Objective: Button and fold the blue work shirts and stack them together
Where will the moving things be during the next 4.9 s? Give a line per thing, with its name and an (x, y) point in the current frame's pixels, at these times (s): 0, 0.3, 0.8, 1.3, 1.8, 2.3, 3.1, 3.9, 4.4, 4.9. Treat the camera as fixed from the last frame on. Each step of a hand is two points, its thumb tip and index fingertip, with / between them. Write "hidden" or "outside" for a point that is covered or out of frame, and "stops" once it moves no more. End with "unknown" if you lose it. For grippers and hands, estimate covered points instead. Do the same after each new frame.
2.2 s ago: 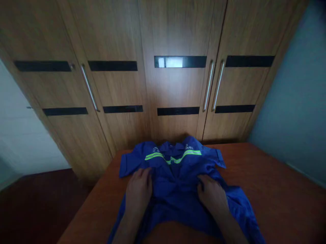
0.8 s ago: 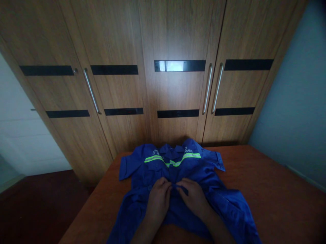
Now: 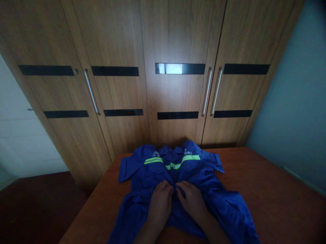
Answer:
left hand: (169, 190)/(176, 196) (170, 189)/(177, 194) (144, 177)/(147, 182) (155, 181)/(158, 175) (172, 191)/(175, 188) (174, 186)/(179, 186) (170, 186)/(176, 186) (172, 188)/(178, 191) (169, 183)/(175, 180) (104, 176)/(105, 174)
right hand: (179, 189)/(174, 187) (181, 187)/(176, 185) (216, 176)/(212, 174) (199, 180)/(192, 174) (185, 186)/(178, 186) (183, 186)/(179, 185) (182, 188)/(176, 186) (182, 185)/(176, 182) (188, 179)/(184, 177) (231, 166)/(230, 157)

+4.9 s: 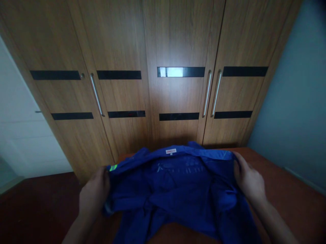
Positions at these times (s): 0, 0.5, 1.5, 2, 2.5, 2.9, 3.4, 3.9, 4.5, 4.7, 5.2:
blue work shirt with reflective stripe: (174, 184) (173, 188) (152, 176) (110, 161) (121, 176) (117, 180) (116, 165) (119, 162) (125, 173) (123, 177) (116, 184)
left hand: (110, 173)/(111, 172) (136, 207)/(136, 191) unknown
right hand: (231, 165)/(230, 156) (207, 189)/(205, 192) (155, 162)/(150, 161) (191, 179)/(187, 173) (192, 181)/(188, 175) (192, 182)/(188, 175) stops

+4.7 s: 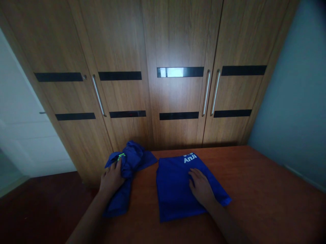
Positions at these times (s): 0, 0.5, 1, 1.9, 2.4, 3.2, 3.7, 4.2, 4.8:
blue work shirt with reflective stripe: (125, 175) (118, 178) stops
blue work shirt with reflective stripe and white logo: (187, 186) (189, 187) (193, 190) (192, 190) (192, 190) (192, 190) (192, 189) (183, 194) (185, 195)
left hand: (123, 173)/(120, 158) (151, 178)/(152, 162) (165, 182)/(166, 179) (167, 183)/(167, 179) (164, 182)/(166, 173) (165, 183)/(168, 176) (168, 189)/(175, 178) (159, 176)/(160, 175) (159, 176)/(163, 179)
right hand: (192, 180)/(188, 173) (193, 181)/(190, 174) (190, 184)/(188, 179) (178, 185)/(180, 179) (177, 185)/(178, 179) (177, 186)/(178, 179) (175, 181)/(175, 175) (181, 178)/(178, 176) unknown

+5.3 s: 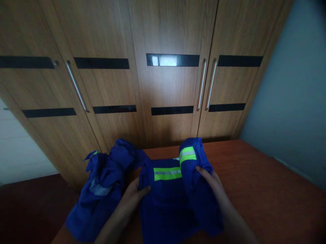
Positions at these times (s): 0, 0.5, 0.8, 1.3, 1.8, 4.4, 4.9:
blue work shirt with reflective stripe and white logo: (178, 195) (177, 192) (178, 192) (171, 193) (176, 192) (186, 188) (187, 186)
left hand: (153, 185)/(155, 175) (135, 172)/(134, 167) (135, 179)/(135, 164) (117, 178)/(124, 160) (153, 216)/(154, 195) (155, 178)/(156, 170) (148, 168)/(154, 161)
right hand: (200, 164)/(198, 164) (239, 157)/(235, 161) (233, 191)/(218, 180) (217, 199)/(208, 198) (208, 172)/(207, 175) (233, 164)/(223, 156) (240, 149)/(240, 146)

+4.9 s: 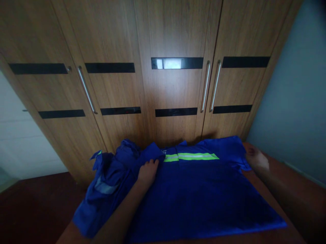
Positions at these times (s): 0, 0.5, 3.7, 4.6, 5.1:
blue work shirt with reflective stripe and white logo: (191, 188) (182, 189) (186, 206) (187, 193) (185, 193)
left hand: (152, 169)/(158, 162) (127, 143)/(130, 137) outside (176, 182)/(177, 185) (167, 168)/(168, 171)
right hand: (247, 152)/(247, 149) (219, 171)/(216, 165) (191, 199)/(193, 194) (197, 142)/(191, 145) (197, 155)/(204, 149)

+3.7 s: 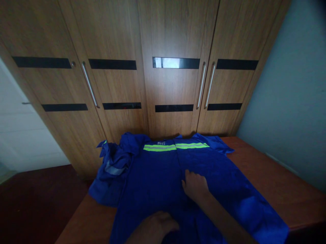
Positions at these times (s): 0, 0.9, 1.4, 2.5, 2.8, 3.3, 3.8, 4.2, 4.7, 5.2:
blue work shirt with reflective stripe and white logo: (181, 183) (182, 174) stops
left hand: outside/(178, 240) (173, 166)/(174, 168) (166, 155)/(166, 157) (178, 173)/(180, 171) (178, 174)/(178, 174) (159, 169)/(166, 166) (181, 194)/(184, 198) (178, 170)/(176, 178) (177, 173)/(173, 182) (179, 176)/(177, 184)
right hand: (185, 179)/(187, 176) (191, 134)/(186, 137) (192, 144)/(198, 140) (193, 153)/(196, 142) (189, 164)/(190, 176) (186, 164)/(189, 174) (186, 161)/(188, 169) (185, 161)/(185, 167) (179, 179)/(175, 170) (183, 176)/(180, 183)

